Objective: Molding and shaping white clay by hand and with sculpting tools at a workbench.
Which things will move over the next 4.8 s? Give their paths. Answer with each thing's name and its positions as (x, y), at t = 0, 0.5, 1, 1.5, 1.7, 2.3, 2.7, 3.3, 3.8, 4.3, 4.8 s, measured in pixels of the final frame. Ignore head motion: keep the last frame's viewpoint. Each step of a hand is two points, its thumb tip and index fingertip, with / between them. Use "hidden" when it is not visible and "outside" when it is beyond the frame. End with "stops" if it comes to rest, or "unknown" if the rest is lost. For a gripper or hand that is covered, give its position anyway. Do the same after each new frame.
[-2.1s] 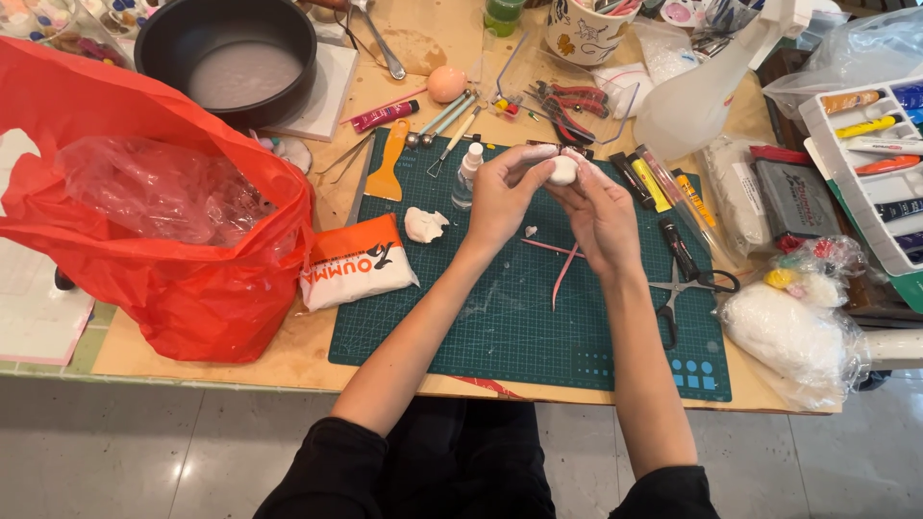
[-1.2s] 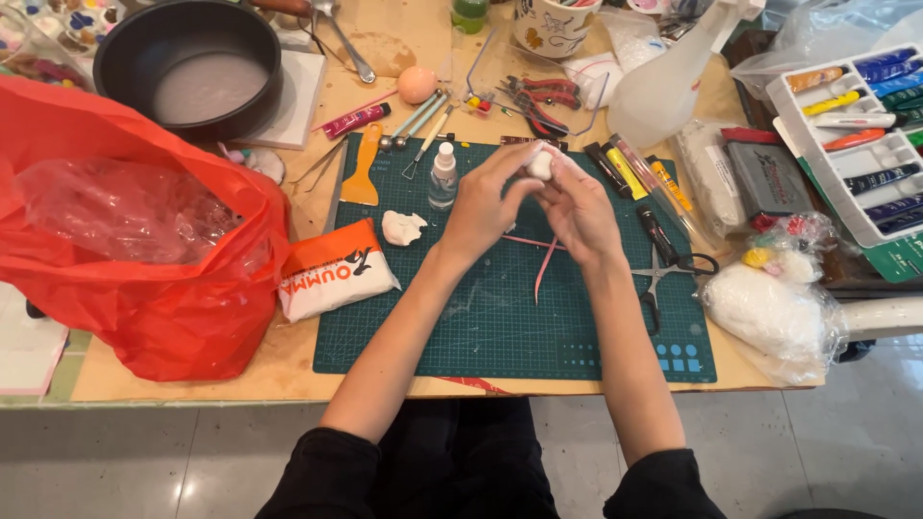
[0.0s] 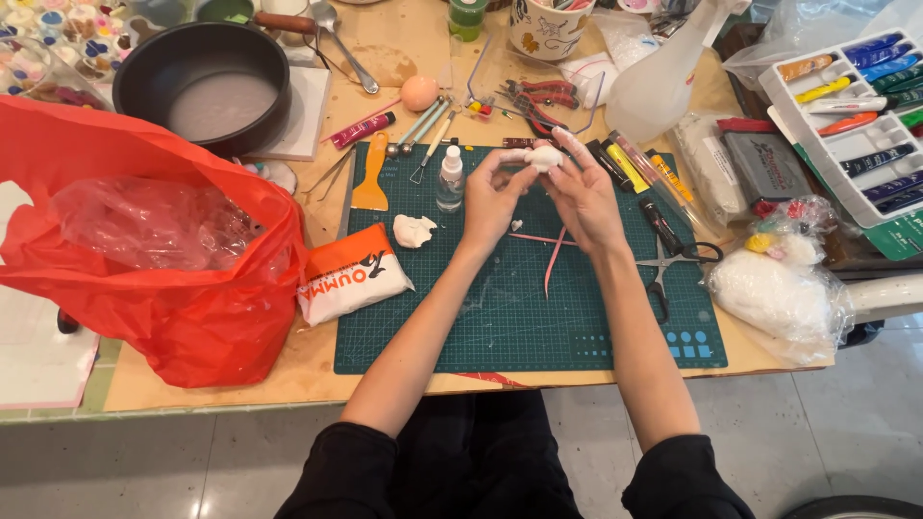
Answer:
large white clay lump: (412, 231) (412, 231) (412, 231) (412, 231) (412, 231) (419, 227) (435, 228) (506, 228) (507, 211) (494, 215) (507, 223)
tiny white clay scrap: (516, 225) (516, 225) (516, 225) (516, 225) (516, 225) (516, 225) (483, 211) hidden hidden hidden hidden
left hand: (534, 170)/(529, 154) (527, 167)/(524, 150) (521, 173)/(521, 155) (520, 170)/(520, 149) (535, 157)/(541, 136) (424, 223)/(411, 201) (442, 242)/(431, 218) (501, 235)/(493, 230) (523, 232)/(505, 173) (479, 229)/(484, 208) (513, 239)/(503, 202)
right hand: (553, 170)/(554, 130) (533, 195)/(535, 144) (544, 183)/(546, 157) (548, 194)/(548, 158) (565, 183)/(570, 152) (502, 217)/(499, 198) (489, 209)/(496, 196) (518, 188)/(489, 229) (511, 201)/(493, 189) (504, 209)/(483, 201) (518, 209)/(507, 224)

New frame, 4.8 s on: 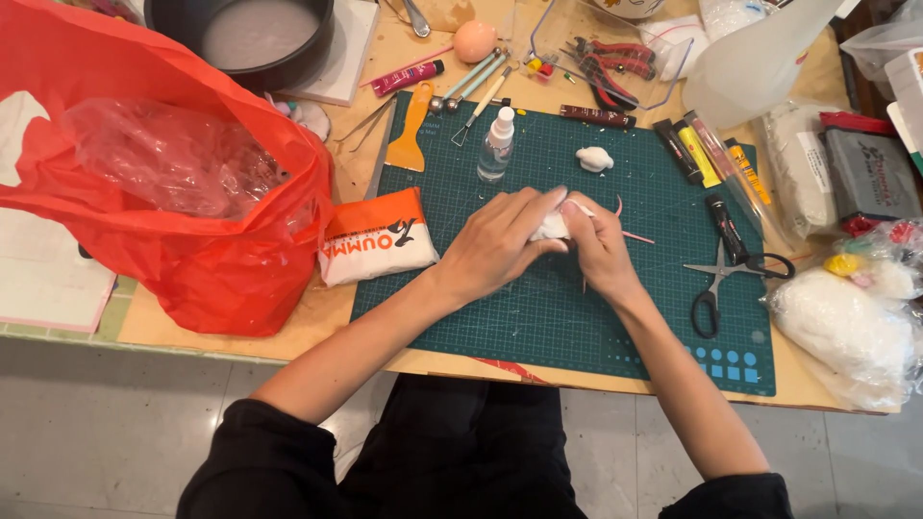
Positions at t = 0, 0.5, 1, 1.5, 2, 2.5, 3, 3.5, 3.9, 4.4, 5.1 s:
large white clay lump: (554, 223) (552, 224) (559, 230) (551, 221) (557, 223) (572, 210) (559, 225) (540, 224) (527, 231) (545, 232) (570, 235)
left hand: (559, 245)/(555, 205) (536, 237)/(544, 212) (531, 244)/(541, 231) (553, 246)/(563, 199) (529, 237)/(536, 226) (518, 221)/(501, 209) (560, 254)/(563, 203) (503, 244)/(501, 200) (524, 261)/(533, 211) (554, 253)/(554, 227) (509, 260)/(516, 257)
right hand: (568, 208)/(552, 222) (560, 209)/(554, 233) (572, 206)/(549, 246) (568, 210)/(552, 233) (559, 215)/(544, 234) (602, 185)/(564, 221) (591, 194)/(531, 210) (554, 212)/(526, 207) (547, 214)/(529, 230) (559, 214)/(549, 239) (554, 238)/(571, 252)

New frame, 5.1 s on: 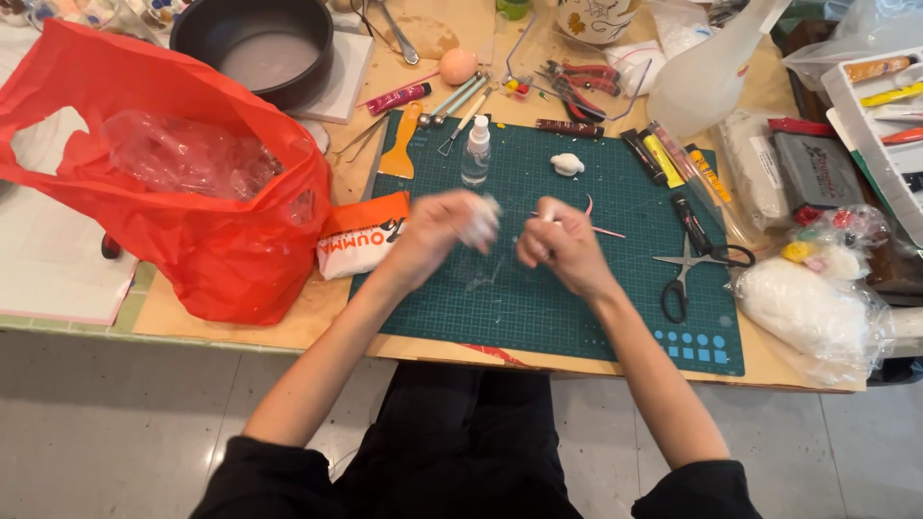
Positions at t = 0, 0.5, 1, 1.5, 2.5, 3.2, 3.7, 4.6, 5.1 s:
large white clay lump: (549, 221) (545, 227) (562, 174) (554, 182) (558, 198) (555, 180) (549, 175) (534, 182) (569, 168)
teardrop-shaped white clay chunk: (480, 221) (464, 210) (449, 200) stops
left hand: (490, 235)/(498, 235) (466, 233)/(467, 179) (553, 195)/(563, 164) (548, 185)/(543, 177) (559, 205)/(563, 171) (556, 212)/(555, 163) (554, 187)/(543, 173) (536, 165)/(546, 183) (544, 158)/(572, 173)
right hand: (533, 220)/(548, 232) (548, 205)/(549, 228) (581, 175)/(544, 179) (565, 171)/(534, 193) (588, 171)/(532, 174) (569, 174)/(535, 176) (573, 178)/(525, 196) (562, 179)/(546, 159) (562, 181)/(570, 150)

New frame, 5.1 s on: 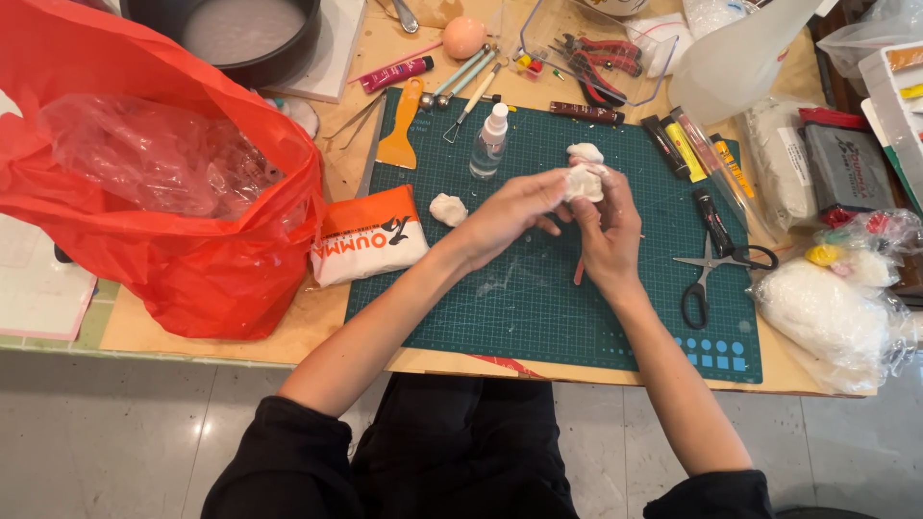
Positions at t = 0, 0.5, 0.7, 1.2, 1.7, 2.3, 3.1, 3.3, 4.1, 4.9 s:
large white clay lump: (583, 183) (572, 191) (567, 204) (588, 200) (545, 186) (570, 192) (562, 194) (562, 191) (572, 212) (551, 201)
left hand: (557, 175)/(586, 188) (569, 183)/(586, 178) (559, 179)/(573, 200) (572, 191)/(583, 226) (554, 184)/(563, 204) (540, 165)/(594, 200) (564, 196)/(559, 183) (559, 185)/(564, 183) (561, 219)/(587, 185) (549, 186)/(564, 174)
right hand: (574, 197)/(583, 163) (570, 228)/(576, 175) (557, 225)/(575, 167) (572, 204)/(573, 191) (527, 238)/(554, 172) (573, 200)/(570, 187) (573, 211)/(543, 190) (560, 207)/(555, 169) (620, 186)/(547, 200) (577, 200)/(528, 198)

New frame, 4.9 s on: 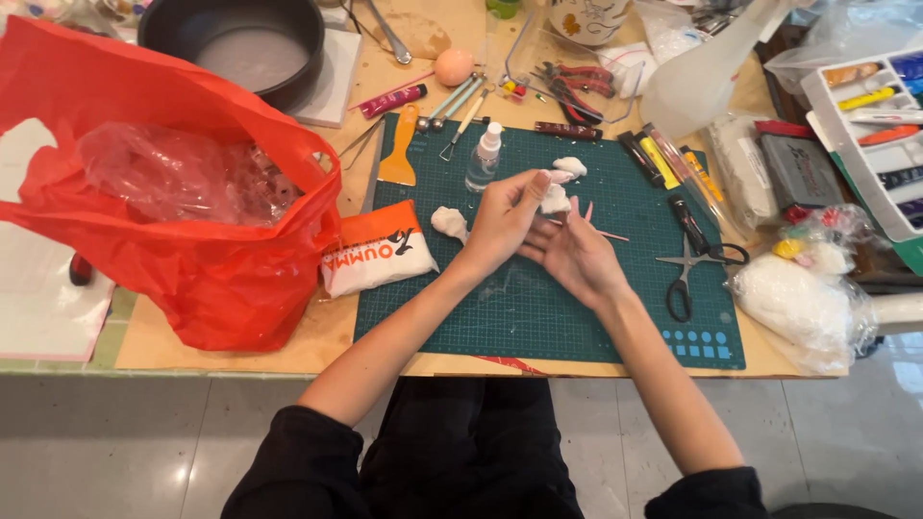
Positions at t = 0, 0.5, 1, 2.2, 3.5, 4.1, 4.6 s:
large white clay lump: (554, 200) (568, 206) (578, 218) (583, 212) (555, 201) hidden hidden
left hand: (552, 187)/(564, 177) (565, 206)/(572, 198) (587, 232)/(591, 177) (580, 212)/(593, 181) (559, 209)/(563, 203) (638, 269)/(646, 195) (700, 245)/(697, 152)
right hand: (576, 200)/(531, 201) (582, 209)/(557, 204) (594, 200)/(562, 192) (597, 200)/(574, 219) (589, 201)/(536, 205) (606, 219)/(537, 178) (657, 223)/(590, 177)

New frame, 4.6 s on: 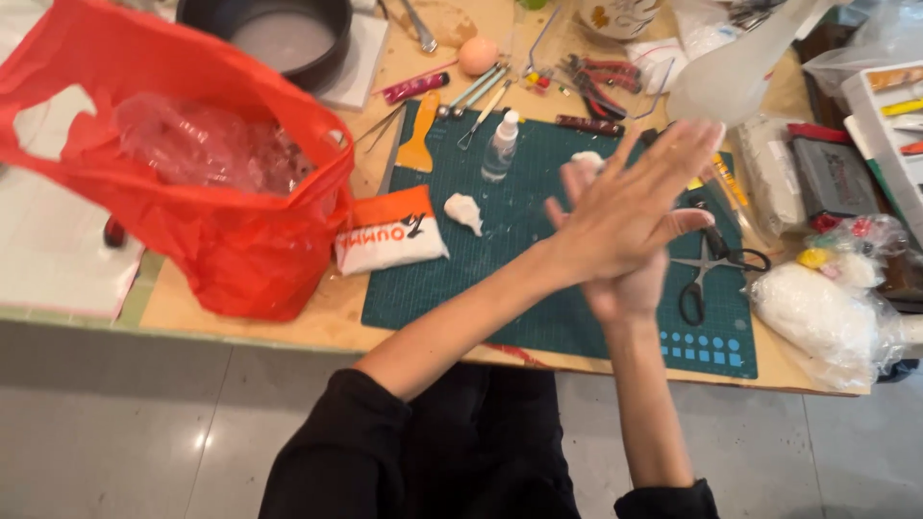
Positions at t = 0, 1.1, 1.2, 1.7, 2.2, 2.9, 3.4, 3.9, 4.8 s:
left hand: (714, 232)/(717, 134) (774, 261)/(777, 164) (757, 248)/(760, 159) (745, 309)/(752, 171) (813, 228)/(783, 97) (737, 298)/(760, 188) (736, 266)/(754, 160) (685, 212)/(693, 142) (810, 277)/(848, 166)
right hand: (669, 207)/(605, 160) (719, 222)/(657, 163) (776, 236)/(687, 140) (727, 206)/(680, 145) (714, 219)/(678, 150) (697, 188)/(629, 155) (684, 190)/(620, 139) (782, 178)/(685, 129) (635, 169)/(566, 148)

